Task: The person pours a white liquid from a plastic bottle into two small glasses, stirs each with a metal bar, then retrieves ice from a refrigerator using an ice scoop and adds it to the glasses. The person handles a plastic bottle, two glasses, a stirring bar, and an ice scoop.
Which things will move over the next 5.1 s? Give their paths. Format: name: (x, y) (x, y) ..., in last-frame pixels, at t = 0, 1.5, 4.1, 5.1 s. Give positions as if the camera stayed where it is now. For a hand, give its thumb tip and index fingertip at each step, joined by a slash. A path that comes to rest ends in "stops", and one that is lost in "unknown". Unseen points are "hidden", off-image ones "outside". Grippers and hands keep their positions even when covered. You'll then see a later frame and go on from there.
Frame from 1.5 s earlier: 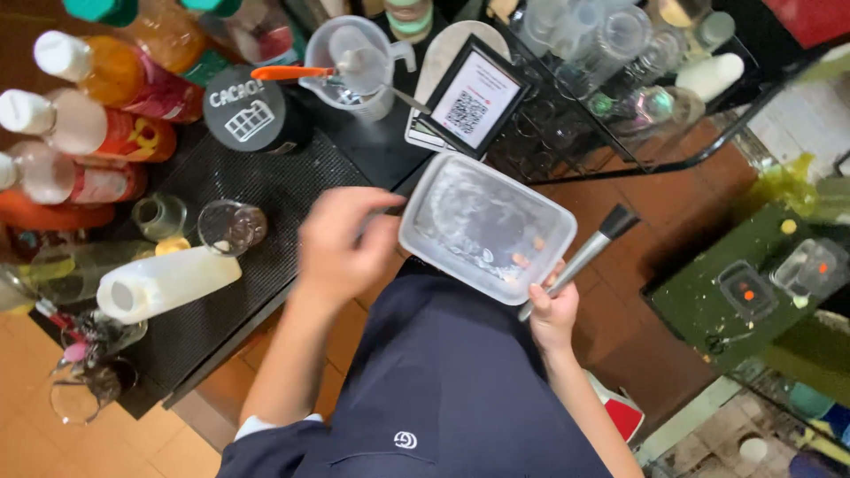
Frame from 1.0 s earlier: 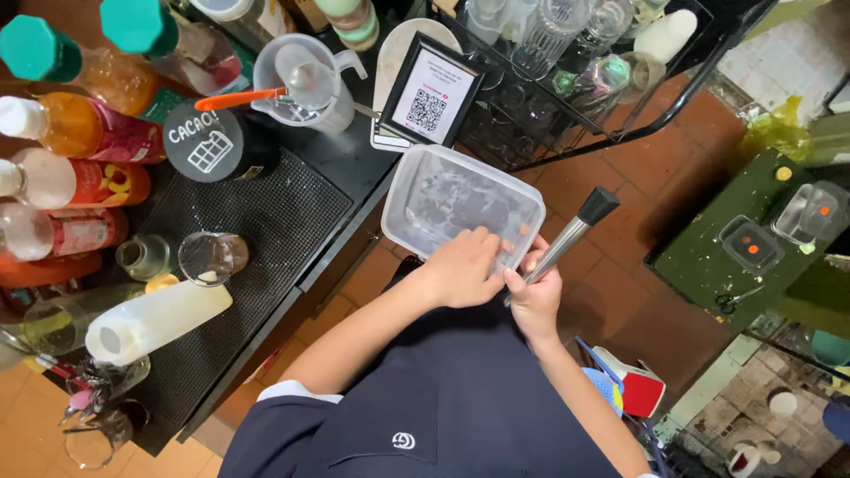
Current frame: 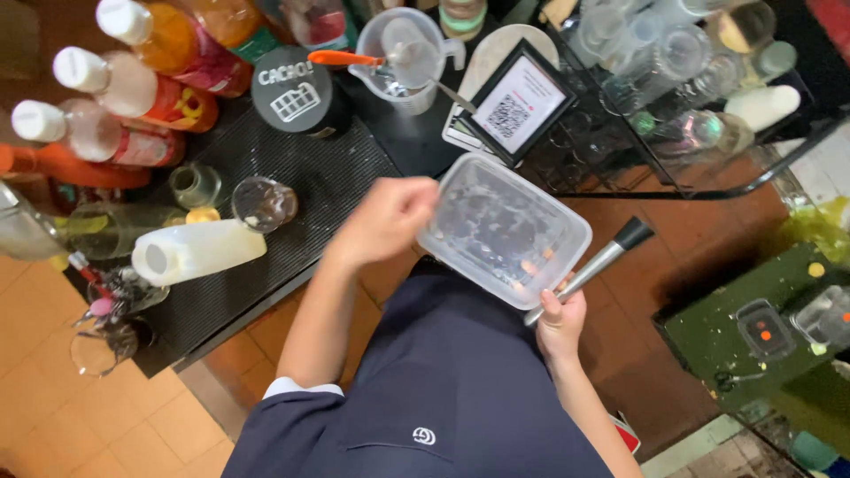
clear rectangular plastic container: (505, 230) (678, 318) outside outside
metal stirring bar with black tip: (588, 271) (743, 379) outside outside
left hand: (428, 203)/(419, 213) (667, 291)/(666, 268) outside outside
right hand: (545, 288)/(551, 262) (714, 383)/(710, 353) outside outside

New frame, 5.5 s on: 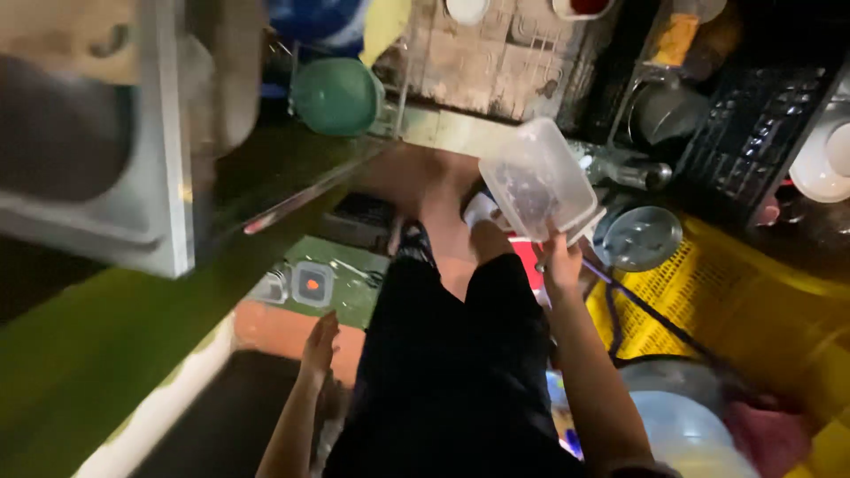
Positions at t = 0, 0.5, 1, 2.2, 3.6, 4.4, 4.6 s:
clear rectangular plastic container: (538, 181) (561, 94) (555, 78) (510, 42) stops
metal stirring bar with black tip: (579, 232) (602, 130) (594, 101) (449, 59) hidden hidden hidden
left hand: (332, 321)/(334, 309) (377, 247)/(376, 233) (437, 184)/(424, 173) (443, 86)/(439, 86) (413, 104)/(410, 103) (415, 100)/(411, 101) (417, 98)/(412, 99)
right hand: (559, 225)/(555, 223) (577, 136)/(573, 141) (577, 104)/(577, 105) (463, 66)/(455, 56) (405, 92)/(407, 91) (407, 94)/(406, 91) (425, 69)/(426, 65)

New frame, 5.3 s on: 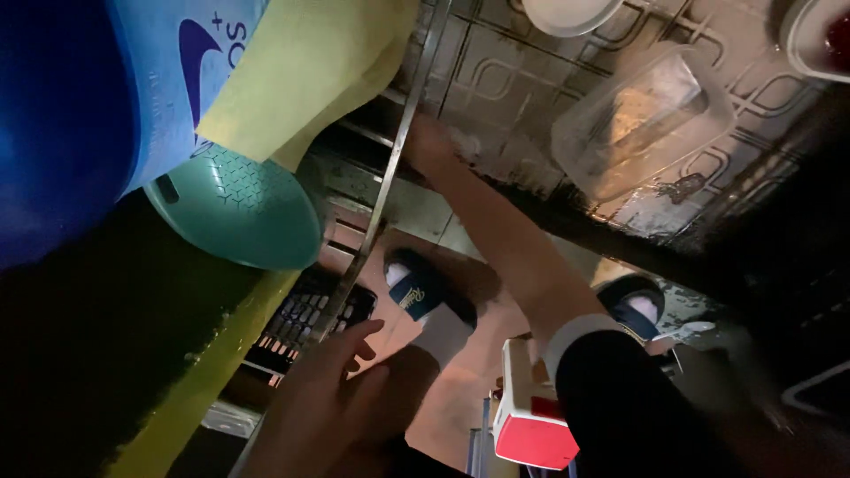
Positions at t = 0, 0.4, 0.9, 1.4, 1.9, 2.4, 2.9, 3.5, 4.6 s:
metal stirring bar with black tip: hidden (453, 109) outside (472, 129) (500, 127) (591, 184) outside hidden (743, 178)
left hand: (386, 368)/(381, 319) (396, 368)/(385, 319) (407, 380)/(399, 316) (427, 425)/(409, 325) (439, 422)/(429, 332) (475, 376)/(465, 338) outside outside (440, 433)/(448, 415)
right hand: (408, 131)/(410, 123) (453, 121)/(457, 107) (486, 25)/(477, 29) (494, 155)/(501, 142) (528, 163)/(524, 121) (630, 212)/(620, 184) outside outside outside

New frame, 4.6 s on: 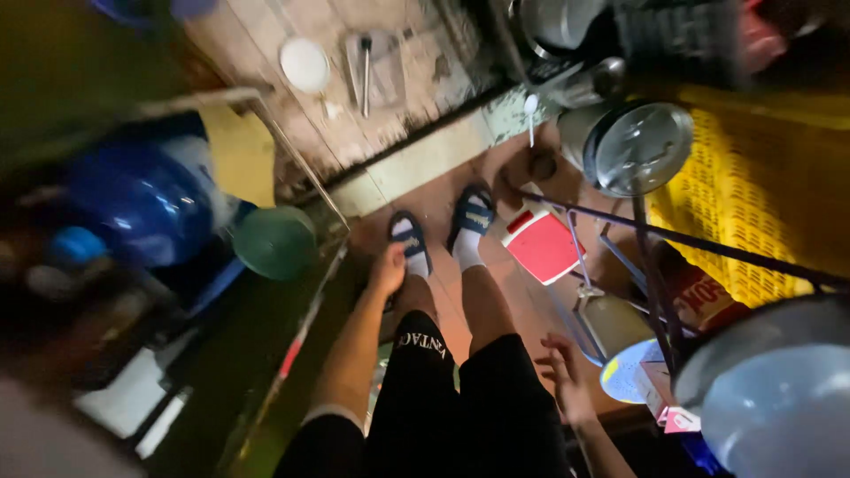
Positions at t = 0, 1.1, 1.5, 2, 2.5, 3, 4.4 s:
left hand: (404, 252)/(403, 244) (613, 453)/(608, 443) outside outside outside outside outside
right hand: (556, 353)/(550, 340) outside outside outside outside outside outside

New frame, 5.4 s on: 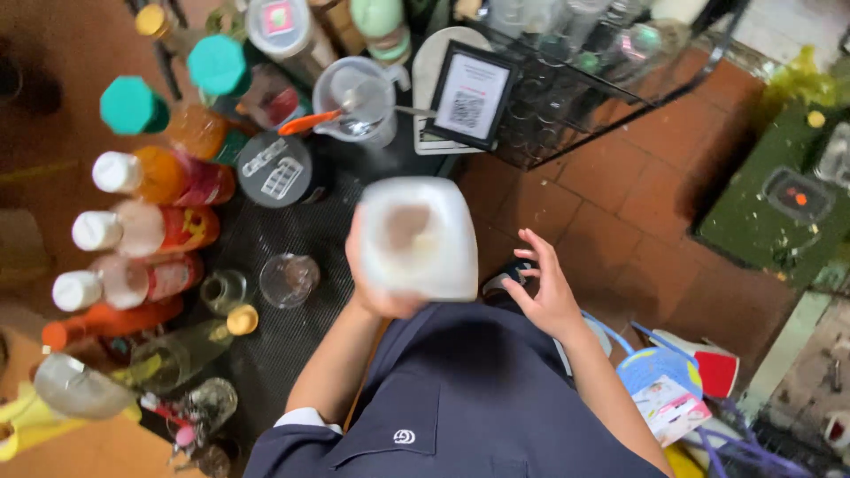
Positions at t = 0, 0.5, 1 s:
white plastic bottle: (416, 239) (690, 258) (827, 312)
left hand: (416, 285)/(394, 213) (690, 297)/(723, 227) (815, 309)/outside
right hand: (508, 283)/(530, 230) (643, 309)/(694, 260) (835, 337)/outside

